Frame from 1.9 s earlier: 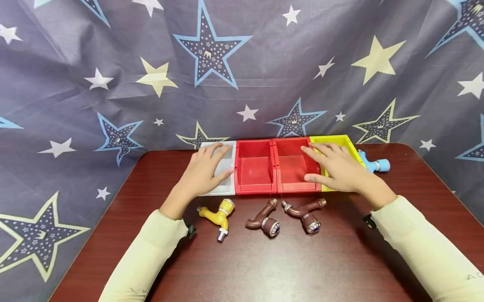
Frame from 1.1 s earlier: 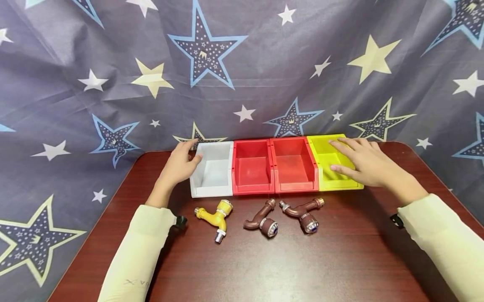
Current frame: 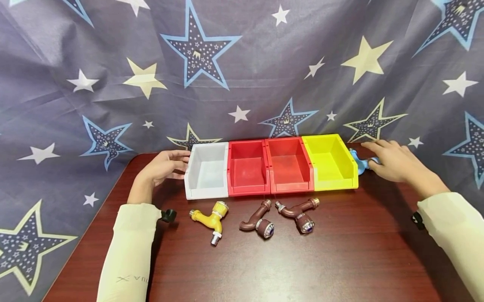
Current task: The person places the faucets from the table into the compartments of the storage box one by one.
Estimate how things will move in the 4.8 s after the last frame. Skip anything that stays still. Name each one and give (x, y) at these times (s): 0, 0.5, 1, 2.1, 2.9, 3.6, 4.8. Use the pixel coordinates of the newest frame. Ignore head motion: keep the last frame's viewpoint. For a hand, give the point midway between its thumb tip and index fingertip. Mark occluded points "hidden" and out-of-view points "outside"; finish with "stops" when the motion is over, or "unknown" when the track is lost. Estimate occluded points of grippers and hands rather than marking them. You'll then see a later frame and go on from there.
blue plastic faucet: (363, 164) (363, 164) (362, 164) (361, 164) (367, 157) (366, 142) (334, 154)
right hand: (357, 152) (354, 157) (348, 163) (346, 168) (351, 163) (350, 151) (326, 163)

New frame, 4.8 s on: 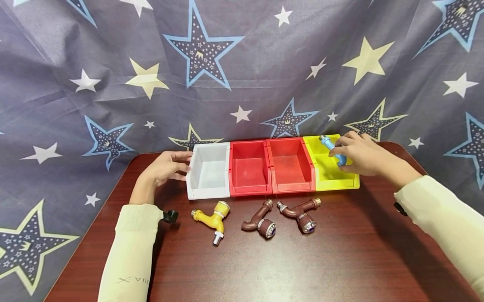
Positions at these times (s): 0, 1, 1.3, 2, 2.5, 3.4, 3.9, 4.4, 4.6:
blue plastic faucet: (337, 153) (327, 161) (328, 163) (327, 166) (326, 167) (326, 162) (324, 162) stops
right hand: (328, 163) (323, 172) (322, 173) (319, 174) (318, 173) (320, 170) (316, 170) (313, 171) (311, 170)

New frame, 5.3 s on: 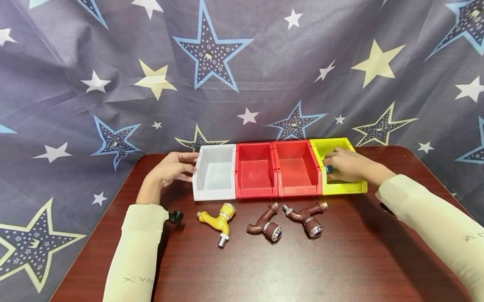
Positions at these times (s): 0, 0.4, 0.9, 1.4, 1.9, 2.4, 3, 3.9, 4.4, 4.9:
right hand: (316, 172) (322, 166) (329, 160) (318, 170) (307, 192) (299, 212) (296, 223) (295, 224) (299, 226) (291, 220)

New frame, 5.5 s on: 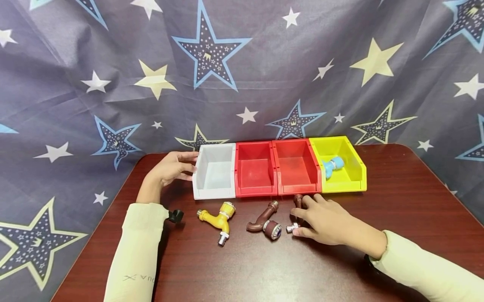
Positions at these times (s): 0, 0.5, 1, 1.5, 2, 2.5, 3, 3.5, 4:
brown faucet with silver nozzle: (301, 216) (300, 217) (301, 216) (301, 216) (301, 215) (299, 197) (298, 175) (294, 166) (291, 165)
right hand: (286, 222) (290, 228) (294, 228) (296, 228) (297, 226) (294, 208) (290, 187) (286, 177) (282, 174)

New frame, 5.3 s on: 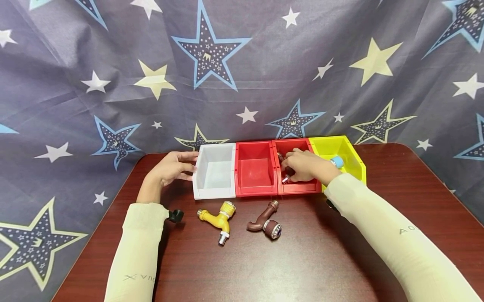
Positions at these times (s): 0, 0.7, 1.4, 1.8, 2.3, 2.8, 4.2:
right hand: (280, 176) (279, 176) (280, 168) (287, 165) (304, 158) (324, 148) (345, 151)

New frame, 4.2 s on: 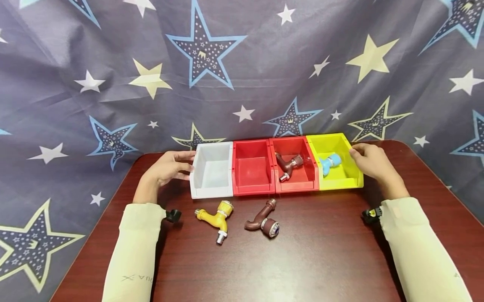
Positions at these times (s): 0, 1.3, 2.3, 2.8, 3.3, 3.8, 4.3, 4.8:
brown faucet with curved spout: (262, 219) (262, 219) (262, 219) (266, 223) (266, 223) (266, 224) (267, 220) (263, 201)
left hand: (190, 161) (221, 165) (268, 219) (268, 232) (266, 231) (266, 233) (264, 228) (260, 211)

